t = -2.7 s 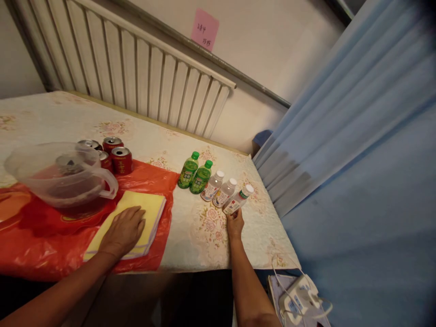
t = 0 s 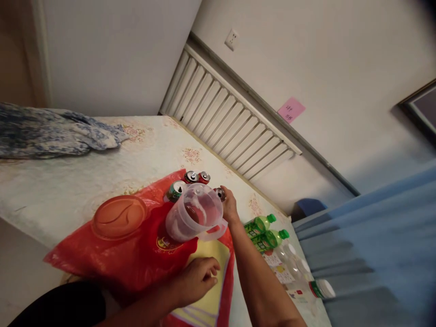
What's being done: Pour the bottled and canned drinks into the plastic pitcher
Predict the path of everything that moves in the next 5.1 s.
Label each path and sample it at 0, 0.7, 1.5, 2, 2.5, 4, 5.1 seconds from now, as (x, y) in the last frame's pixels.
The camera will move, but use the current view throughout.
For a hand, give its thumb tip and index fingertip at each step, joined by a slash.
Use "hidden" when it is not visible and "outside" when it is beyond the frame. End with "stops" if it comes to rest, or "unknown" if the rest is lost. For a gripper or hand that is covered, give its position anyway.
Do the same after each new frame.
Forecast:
red drink can with yellow lettering: hidden (233, 250) (220, 267) (219, 267) (219, 268) (212, 274) (203, 252)
clear plastic pitcher: (193, 214) (193, 214) (193, 214) (193, 214) (193, 214) (193, 214) (238, 212)
left hand: (212, 280)/(219, 274) (216, 275)/(218, 242) (219, 286)/(218, 257) (219, 288)/(219, 258) (212, 292)/(220, 257) (203, 301)/(218, 265) (190, 277)/(206, 244)

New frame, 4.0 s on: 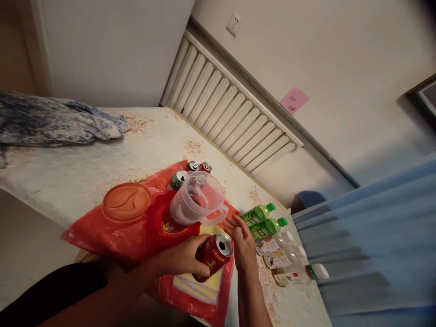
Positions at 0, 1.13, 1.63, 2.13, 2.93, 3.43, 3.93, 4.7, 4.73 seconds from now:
red drink can with yellow lettering: (213, 254) (203, 235) (198, 212) (196, 212) stops
clear plastic pitcher: (196, 200) (238, 197) (244, 224) (237, 231) stops
left hand: (205, 276)/(219, 246) (193, 255)/(207, 227) (192, 226)/(200, 203) (191, 227)/(199, 204) (192, 228)/(199, 205) (192, 229)/(199, 208) stops
right hand: (237, 226)/(232, 215) (275, 190)/(281, 209) (271, 209)/(272, 216) (259, 214)/(257, 209) (252, 210)/(252, 205) (251, 209)/(250, 204) stops

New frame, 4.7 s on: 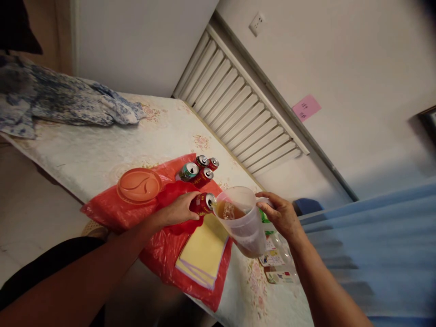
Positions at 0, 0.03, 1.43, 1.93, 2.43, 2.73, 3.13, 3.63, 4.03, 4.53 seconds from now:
red drink can with yellow lettering: (202, 203) (202, 204) (201, 204) (201, 204) (201, 204) (201, 204) (201, 199) (189, 177) (179, 172) (176, 172)
clear plastic pitcher: (242, 221) (242, 221) (241, 219) (240, 219) (240, 218) (239, 218) (240, 216) (230, 197) (209, 190) (204, 194)
left hand: (198, 216)/(205, 200) (198, 216)/(205, 200) (197, 216)/(203, 202) (196, 215)/(203, 201) (196, 215)/(203, 201) (196, 215)/(203, 200) (195, 211)/(201, 194) (192, 190)/(188, 169) (184, 184)/(177, 162) (181, 184)/(174, 163)
right hand: (256, 203)/(255, 199) (256, 202)/(255, 199) (254, 201)/(253, 198) (253, 201)/(252, 198) (253, 201)/(252, 198) (254, 203)/(252, 199) (270, 202)/(264, 201) (270, 195)/(264, 197) (242, 194)/(238, 196) (234, 198)/(229, 202)

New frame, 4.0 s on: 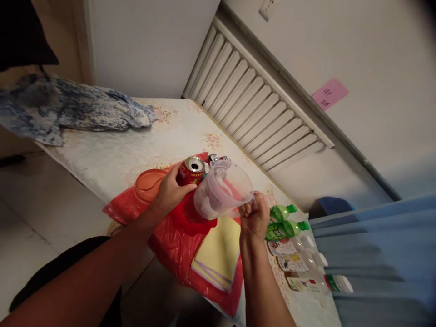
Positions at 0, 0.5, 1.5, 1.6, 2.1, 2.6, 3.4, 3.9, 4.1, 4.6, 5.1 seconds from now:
red drink can with yellow lettering: (191, 172) (188, 172) (186, 179) (185, 182) (186, 202) (200, 211) (223, 164) (223, 169) (224, 170) (226, 172) (242, 161)
left hand: (196, 183)/(189, 162) (193, 184)/(185, 163) (192, 190)/(182, 166) (190, 194)/(181, 169) (192, 217)/(182, 186) (201, 230)/(194, 192) (218, 180)/(225, 159) (217, 176)/(228, 158) (217, 176)/(228, 158) (220, 180)/(231, 161) (241, 181)/(239, 157)
right hand: (258, 194)/(253, 196) (249, 198)/(243, 202) (250, 199)/(242, 201) (251, 200)/(242, 201) (250, 200)/(240, 197) (246, 244)/(243, 235) (241, 258)/(236, 249) stops

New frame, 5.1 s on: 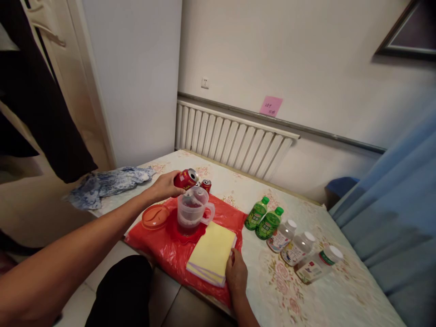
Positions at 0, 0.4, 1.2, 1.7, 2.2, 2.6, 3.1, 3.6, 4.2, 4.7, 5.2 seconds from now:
red drink can with yellow lettering: (185, 180) (185, 181) (195, 190) (226, 239) (242, 260) (257, 255) (258, 237) (253, 230) (252, 228) stops
left hand: (185, 191)/(186, 178) (189, 187)/(188, 178) (201, 197)/(198, 186) (229, 250)/(228, 228) (244, 277)/(243, 250) (228, 251)/(228, 241) (218, 249)/(218, 249) stops
right hand: (232, 255)/(229, 251) (232, 255)/(230, 249) (233, 256)/(231, 248) (239, 262)/(238, 254) (234, 275)/(240, 256) (250, 264)/(256, 252) (253, 242)/(260, 234) (248, 236)/(258, 229) stops

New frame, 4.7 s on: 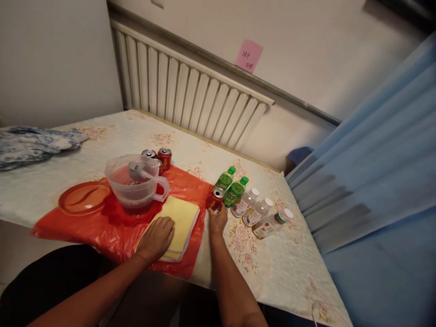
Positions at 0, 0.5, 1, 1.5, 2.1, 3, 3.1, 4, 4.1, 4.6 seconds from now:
right hand: (211, 207)/(219, 202) (211, 207)/(219, 201) (211, 207)/(219, 201) (211, 207)/(219, 202) (211, 208)/(219, 202) (211, 207)/(218, 202) (211, 208)/(218, 202) (212, 209)/(219, 204) (215, 213)/(218, 210) (206, 222)/(206, 221)

